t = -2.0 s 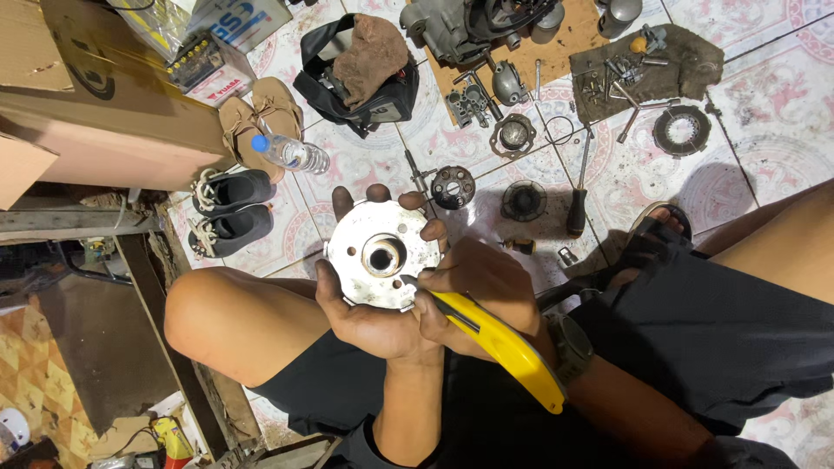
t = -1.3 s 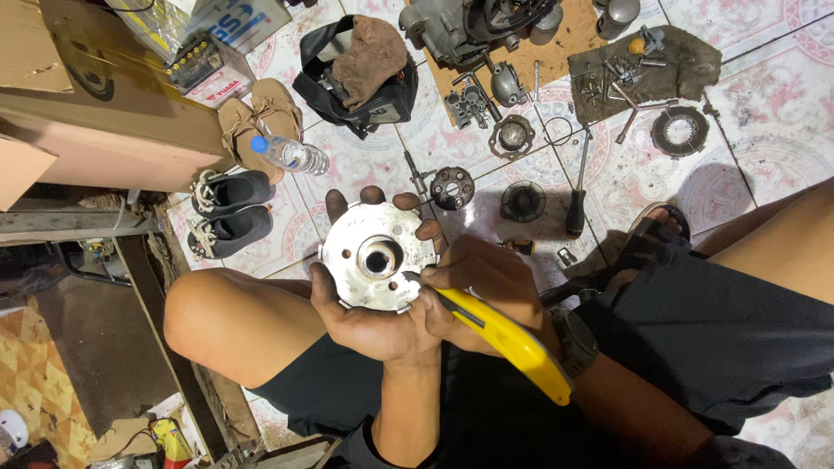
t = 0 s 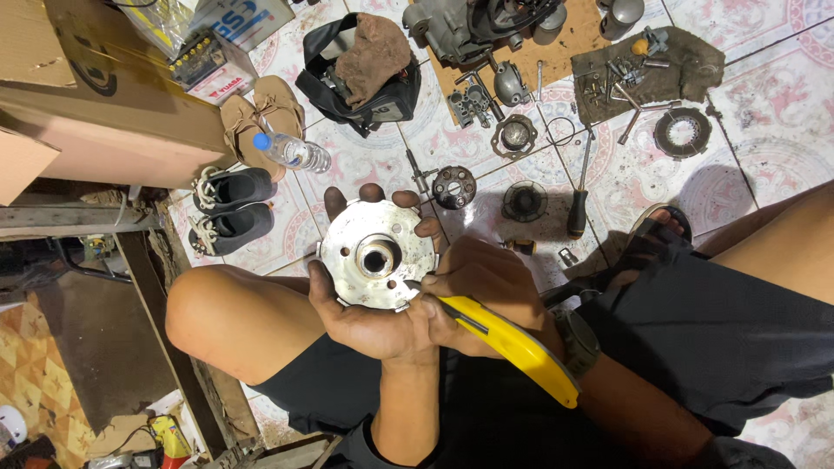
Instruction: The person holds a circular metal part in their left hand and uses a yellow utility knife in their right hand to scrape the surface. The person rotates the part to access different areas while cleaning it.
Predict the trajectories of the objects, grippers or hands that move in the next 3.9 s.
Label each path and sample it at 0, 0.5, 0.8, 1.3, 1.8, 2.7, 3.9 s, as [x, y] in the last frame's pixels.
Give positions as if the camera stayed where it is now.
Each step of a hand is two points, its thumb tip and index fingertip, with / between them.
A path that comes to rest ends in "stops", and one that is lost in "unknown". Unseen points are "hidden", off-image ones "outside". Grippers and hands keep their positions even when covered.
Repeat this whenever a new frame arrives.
right hand: [428, 317]/[433, 300] [432, 301]/[440, 295] [429, 304]/[439, 291] [418, 297]/[428, 294] [416, 296]/[423, 290] [418, 302]/[425, 289] [420, 290]/[428, 291]

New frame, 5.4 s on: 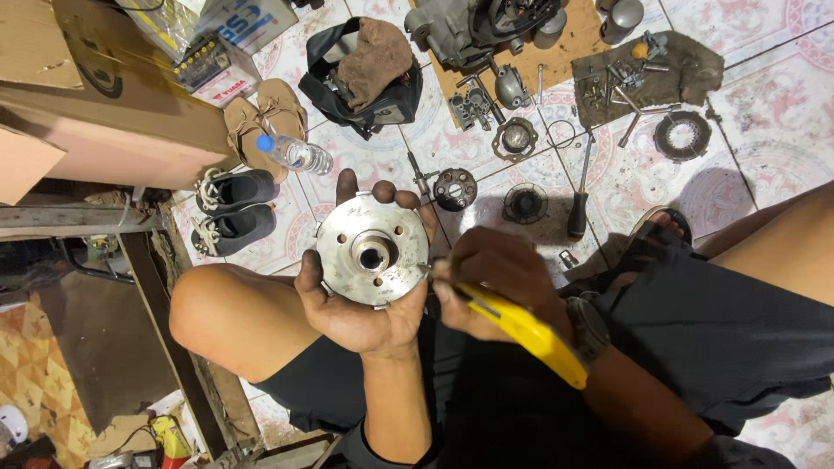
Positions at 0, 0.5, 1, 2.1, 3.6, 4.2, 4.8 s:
left hand: [309, 266]/[348, 184] [309, 264]/[352, 183] [314, 261]/[359, 184] [314, 259]/[363, 183] [310, 245]/[369, 175] stops
right hand: [432, 288]/[463, 291] [437, 296]/[451, 289] [429, 300]/[451, 301] [432, 302]/[446, 298] [435, 305]/[448, 300] [431, 295]/[447, 291] [431, 307]/[442, 302]

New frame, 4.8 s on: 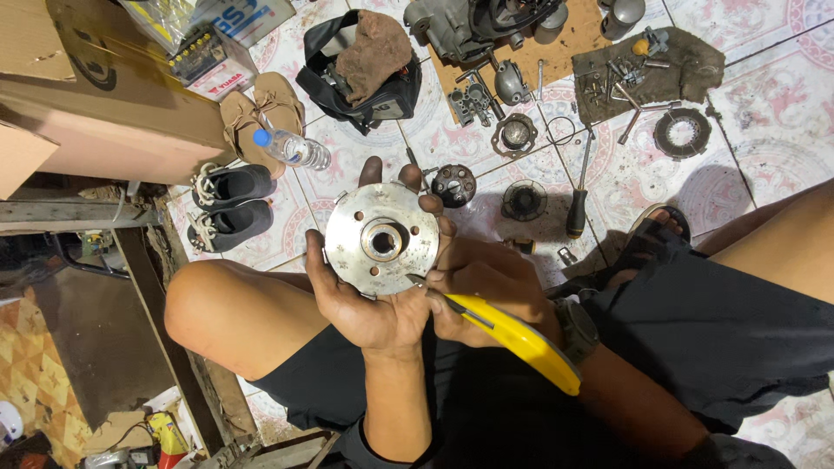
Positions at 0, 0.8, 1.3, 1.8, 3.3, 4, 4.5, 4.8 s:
round silver metal plate with hub: [382, 240] [382, 239] [384, 240] [383, 240] [391, 137] [389, 91] [387, 59] [382, 58]
yellow utility knife: [513, 335] [518, 333] [519, 334] [523, 331] [554, 189] [559, 152] [547, 138] [541, 130]
left hand: [312, 243]/[373, 172] [310, 242]/[373, 171] [313, 244]/[373, 174] [312, 244]/[376, 171] [310, 117]/[382, 70] [306, 66]/[393, 16] [302, 35]/outside [294, 40]/outside
right hand: [433, 306]/[443, 300] [432, 290]/[448, 294] [437, 298]/[454, 297] [439, 296]/[453, 292] [452, 196]/[470, 164] [445, 150]/[452, 115] [438, 130]/[451, 95] [421, 120]/[435, 99]

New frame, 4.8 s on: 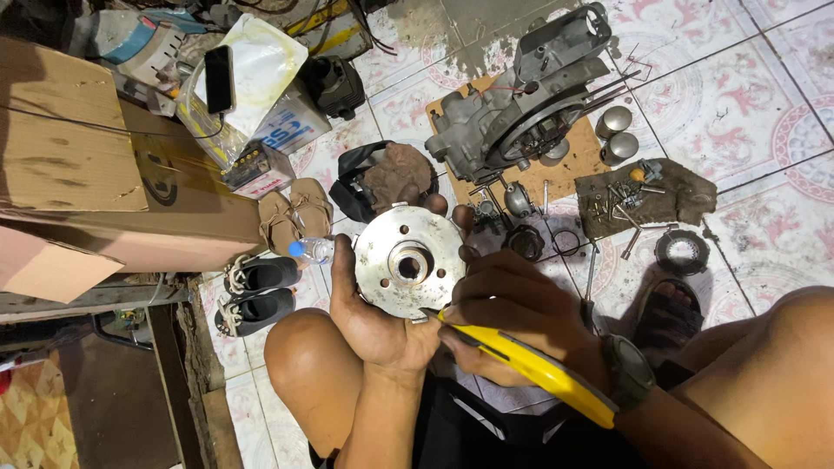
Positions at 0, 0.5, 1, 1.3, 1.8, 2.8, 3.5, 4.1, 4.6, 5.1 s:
yellow utility knife: [534, 365] [524, 353] [520, 366] [521, 369] [523, 370] [517, 381] [518, 387] [539, 381] [539, 378] [538, 368]
left hand: [341, 248]/[407, 211] [336, 234]/[407, 195] [340, 234]/[411, 195] [342, 238]/[414, 199] [343, 237]/[418, 200] [334, 243]/[424, 204] [334, 246]/[423, 206] [329, 245]/[418, 200] [339, 254]/[408, 210] [353, 252]/[395, 200]
right hand: [440, 342]/[452, 325] [438, 333]/[448, 309] [440, 334]/[449, 311] [440, 332]/[460, 321] [446, 336]/[461, 318] [435, 349]/[448, 327] [438, 347]/[454, 330] [443, 359]/[454, 335] [450, 341]/[466, 322] [458, 332]/[463, 309]

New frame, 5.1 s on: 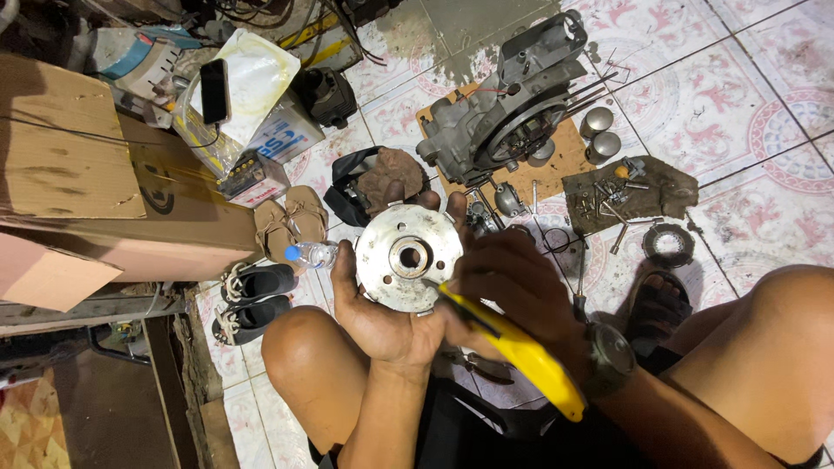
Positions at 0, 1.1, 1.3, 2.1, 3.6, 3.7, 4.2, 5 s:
round silver metal plate with hub: [409, 258] [413, 262] [414, 263] [420, 270] [428, 279] [427, 279] [423, 280] [422, 286]
yellow utility knife: [519, 348] [527, 354] [529, 355] [554, 342] [572, 336] [572, 338] [575, 317] [587, 303]
left hand: [347, 251]/[387, 204] [349, 247]/[387, 206] [352, 247]/[389, 207] [356, 268]/[445, 209] [367, 271]/[436, 216] [364, 270]/[432, 220] [364, 264]/[437, 229] [368, 263]/[443, 239]
right hand: [445, 317]/[449, 298] [448, 315]/[455, 295] [450, 305]/[461, 298] [470, 295]/[483, 284] [484, 294]/[495, 277] [484, 297]/[493, 285] [485, 290]/[496, 273] [487, 299]/[498, 278]

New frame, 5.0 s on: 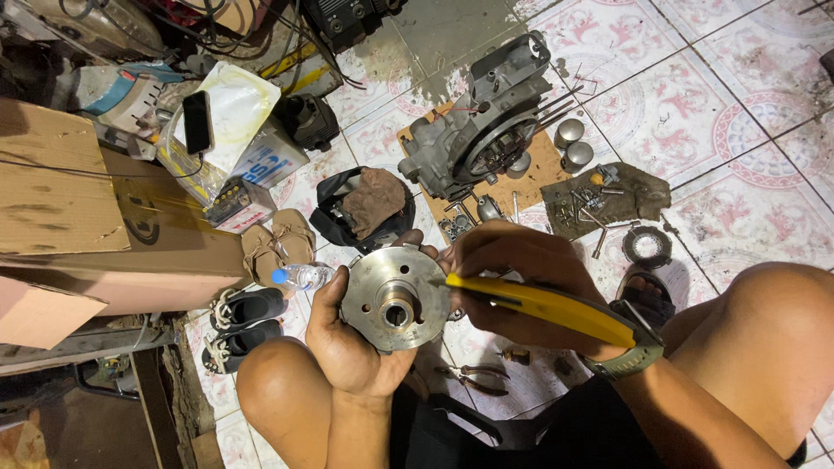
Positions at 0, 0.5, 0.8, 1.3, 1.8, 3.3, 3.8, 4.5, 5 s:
round silver metal plate with hub: [396, 298] [398, 299] [399, 301] [398, 302] [405, 304] [412, 305] stops
left hand: [343, 279]/[415, 252] [345, 278]/[419, 246] [345, 279]/[415, 250] [347, 280]/[421, 250] [353, 282]/[429, 253] [361, 282]/[435, 256] stops
right hand: [452, 306]/[460, 286] [451, 310]/[462, 295] [452, 305]/[460, 287] [452, 314]/[465, 301] [452, 313]/[463, 299] [460, 315]/[466, 294] [459, 315]/[464, 291] [455, 318]/[466, 303] [466, 319]/[464, 298]

